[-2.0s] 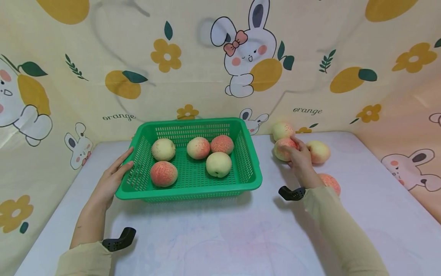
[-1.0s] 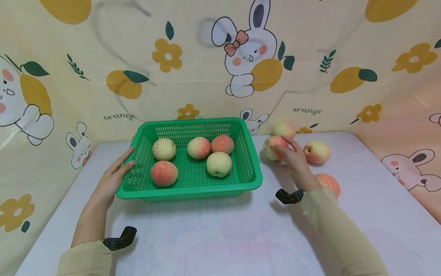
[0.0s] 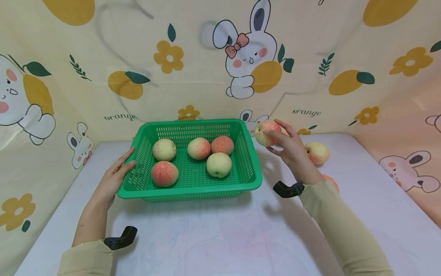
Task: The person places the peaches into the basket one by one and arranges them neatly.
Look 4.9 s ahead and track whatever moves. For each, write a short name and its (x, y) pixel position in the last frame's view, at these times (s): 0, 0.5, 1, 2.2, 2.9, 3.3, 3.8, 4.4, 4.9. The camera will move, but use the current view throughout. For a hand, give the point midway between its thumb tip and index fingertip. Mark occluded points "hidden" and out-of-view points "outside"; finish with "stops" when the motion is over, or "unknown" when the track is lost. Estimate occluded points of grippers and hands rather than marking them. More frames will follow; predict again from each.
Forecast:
red and yellow peach: (267, 133) (255, 125) (245, 123) (215, 141) (195, 147) (183, 165) (183, 167) stops
right hand: (274, 123) (263, 116) (252, 114) (216, 133) (195, 139) (186, 151) (185, 152) (195, 147) (214, 142)

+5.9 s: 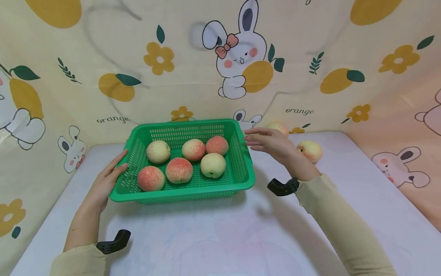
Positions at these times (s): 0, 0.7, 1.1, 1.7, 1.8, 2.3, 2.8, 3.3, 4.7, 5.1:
pink and pale green peach: (316, 187) (316, 187) (316, 187) (316, 187) (316, 187) (316, 187) (316, 187) (316, 186) (283, 172) (273, 159)
right hand: (251, 135) (282, 146) (297, 151) (310, 159) (311, 161) (313, 167) (316, 172) (316, 175) (285, 161) (275, 150)

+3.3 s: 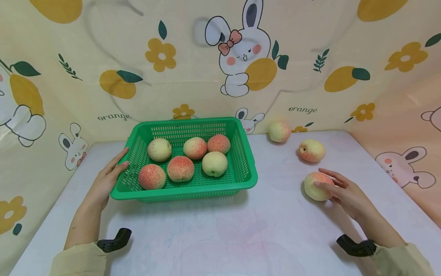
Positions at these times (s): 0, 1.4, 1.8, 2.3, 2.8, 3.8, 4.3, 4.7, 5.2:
pink and pale green peach: (319, 186) (286, 171) (276, 158) (267, 149) (249, 146) (228, 162) (225, 168) (226, 172) (230, 173)
right hand: (319, 175) (287, 160) (278, 149) (269, 138) (249, 137) (223, 155) (219, 164) (220, 169) (224, 165)

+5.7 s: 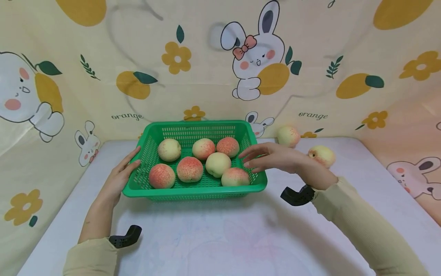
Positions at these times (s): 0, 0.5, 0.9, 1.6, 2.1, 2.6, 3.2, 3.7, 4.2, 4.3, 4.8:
pale green blushed peach: (288, 136) (288, 136) (288, 136) (288, 136) (288, 136) (287, 136) (283, 140) (272, 143) (271, 141) (271, 141) (266, 138)
right hand: (248, 162) (266, 148) (278, 139) (291, 130) (296, 129) (294, 130) (287, 135) (278, 138) (276, 136) (276, 136) (270, 132)

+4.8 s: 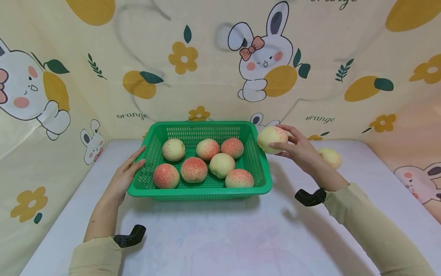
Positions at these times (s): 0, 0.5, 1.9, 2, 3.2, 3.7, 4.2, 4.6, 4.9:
pale green blushed peach: (272, 140) (256, 140) (217, 165) (217, 168) (210, 180) stops
right hand: (276, 134) (260, 136) (217, 164) (216, 167) (227, 159) (246, 148) (264, 147) (276, 150) (286, 152)

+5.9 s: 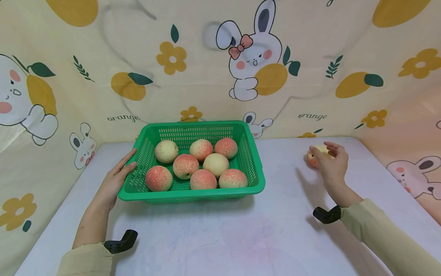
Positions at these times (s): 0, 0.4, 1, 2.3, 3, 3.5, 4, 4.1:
yellow peach with red patch: (320, 157) (320, 157) (320, 157) (286, 153) (275, 143) (264, 135) (250, 130) (246, 130)
right hand: (321, 144) (329, 144) (327, 147) (292, 147) (282, 136) (269, 128) (256, 124) (252, 123)

